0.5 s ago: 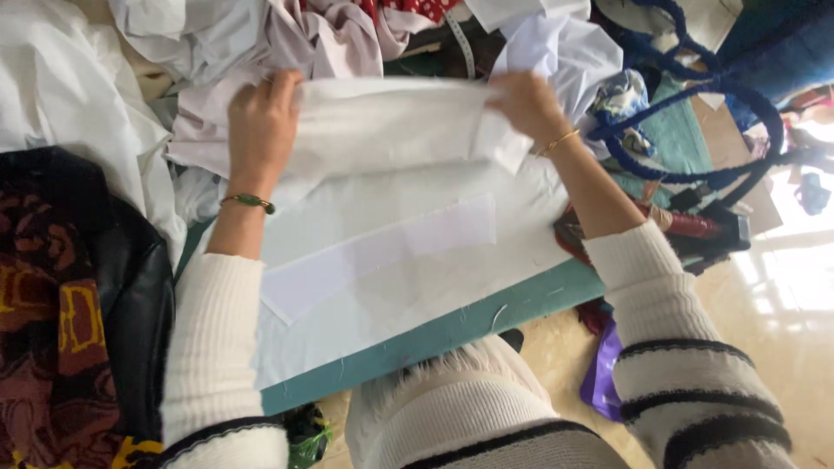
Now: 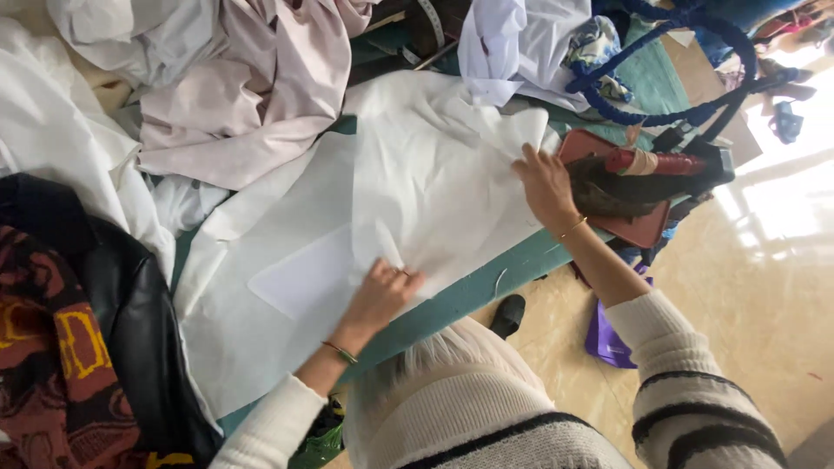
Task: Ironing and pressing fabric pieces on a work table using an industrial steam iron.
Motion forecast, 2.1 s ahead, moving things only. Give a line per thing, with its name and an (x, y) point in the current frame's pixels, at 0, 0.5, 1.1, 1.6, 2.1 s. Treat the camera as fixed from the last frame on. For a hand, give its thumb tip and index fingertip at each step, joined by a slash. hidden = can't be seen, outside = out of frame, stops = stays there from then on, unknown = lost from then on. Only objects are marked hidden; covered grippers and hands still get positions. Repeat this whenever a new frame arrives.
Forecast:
steam iron with red handle: (636, 180) (636, 180) (636, 180) (621, 174) (447, 197)
left hand: (423, 289)/(420, 277) (442, 235)/(428, 202) (502, 197)/(484, 162) (443, 211)/(419, 185) (332, 272)/(296, 255)
right hand: (522, 167)/(517, 170) (445, 216)/(436, 186) (547, 202)/(563, 160) (622, 175)/(621, 155) (443, 196)/(435, 182)

